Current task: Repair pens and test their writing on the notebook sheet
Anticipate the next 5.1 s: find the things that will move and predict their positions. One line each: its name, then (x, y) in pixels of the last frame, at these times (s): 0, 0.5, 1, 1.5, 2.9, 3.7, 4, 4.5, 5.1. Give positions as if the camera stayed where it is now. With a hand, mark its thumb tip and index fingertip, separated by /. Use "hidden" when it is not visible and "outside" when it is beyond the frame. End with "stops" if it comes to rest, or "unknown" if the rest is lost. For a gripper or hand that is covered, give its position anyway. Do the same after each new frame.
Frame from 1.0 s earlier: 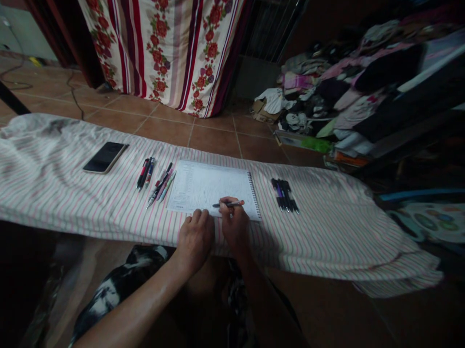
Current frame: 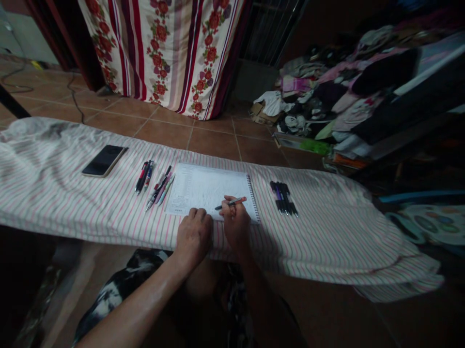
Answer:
black pen with orange top: (231, 203) (232, 201) (229, 205) (258, 217) (328, 201) (321, 202) stops
left hand: (208, 226)/(210, 227) (208, 223)/(212, 223) (209, 224)/(213, 221) (210, 222)/(213, 218) (213, 221)/(213, 218) (206, 221)/(208, 219) (186, 210)/(189, 209) (156, 205)/(160, 201) (149, 206)/(153, 202)
right hand: (227, 203)/(225, 197) (222, 203)/(220, 201) (226, 206)/(223, 205) (254, 214)/(246, 216) (328, 209)/(327, 204) (284, 186)/(281, 182) (225, 190)/(223, 184) (187, 211)/(182, 207) (192, 214)/(186, 212)

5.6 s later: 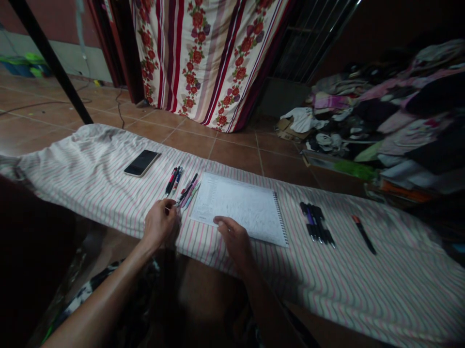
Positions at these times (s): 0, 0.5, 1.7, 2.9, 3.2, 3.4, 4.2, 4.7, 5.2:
black and silver pen: (182, 196) (222, 212) (225, 209) (223, 211) (222, 211) (222, 211) (224, 211) stops
left hand: (176, 207)/(176, 204) (209, 218)/(207, 216) (237, 216)/(234, 210) (240, 213)/(236, 213) (241, 215)/(235, 211) (241, 214)/(235, 210) (242, 213)/(237, 212) (245, 215)/(239, 213) (246, 217)/(239, 214)
right hand: (220, 222)/(214, 219) (230, 212)/(227, 216) (250, 219)/(245, 217) (249, 214)/(246, 211) (248, 213)/(245, 219) (249, 214)/(245, 216) (252, 214)/(248, 208) (252, 215)/(249, 216) (253, 214)/(250, 220)

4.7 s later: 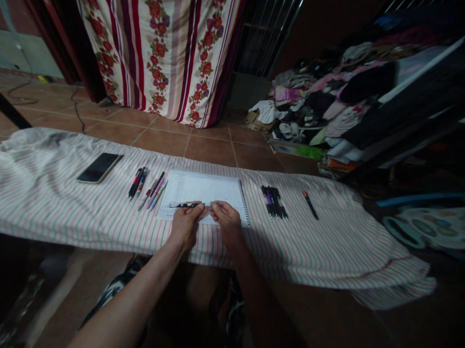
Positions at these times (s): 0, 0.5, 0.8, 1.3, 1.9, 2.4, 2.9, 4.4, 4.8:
right hand: (213, 204)/(212, 205) (214, 203)/(214, 209) (213, 206)/(214, 205) (216, 204)/(215, 209) (216, 203)/(215, 205) (214, 206)/(214, 205) (215, 205)/(213, 206) (220, 204)/(221, 201) (220, 204)/(221, 202)

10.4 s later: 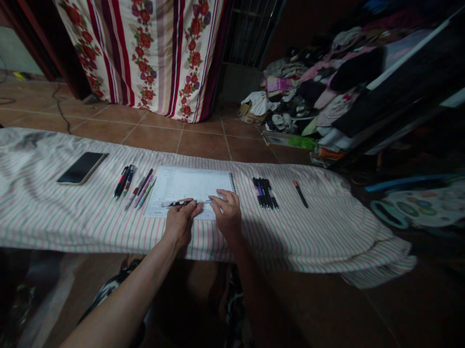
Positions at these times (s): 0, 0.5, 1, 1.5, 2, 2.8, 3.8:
left hand: (196, 203)/(193, 201) (194, 202)/(191, 201) (189, 201)/(186, 200) stops

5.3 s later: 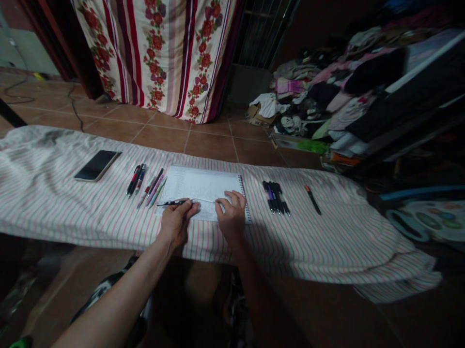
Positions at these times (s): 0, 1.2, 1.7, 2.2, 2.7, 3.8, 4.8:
black and silver pen: (180, 202) (184, 203) (189, 204) (196, 203) (197, 203) (204, 206) (194, 224)
left hand: (191, 202)/(189, 201) (196, 203)/(193, 203) (204, 205)/(201, 206) (195, 201)/(198, 201) (195, 200)/(196, 206) (204, 219)/(202, 211) (199, 219)/(203, 216)
right hand: (218, 202)/(216, 203) (212, 203)/(211, 199) (209, 205)/(206, 203) (214, 203)/(211, 202) (216, 203)/(212, 204) (213, 204)/(211, 193) (199, 227)/(196, 213)

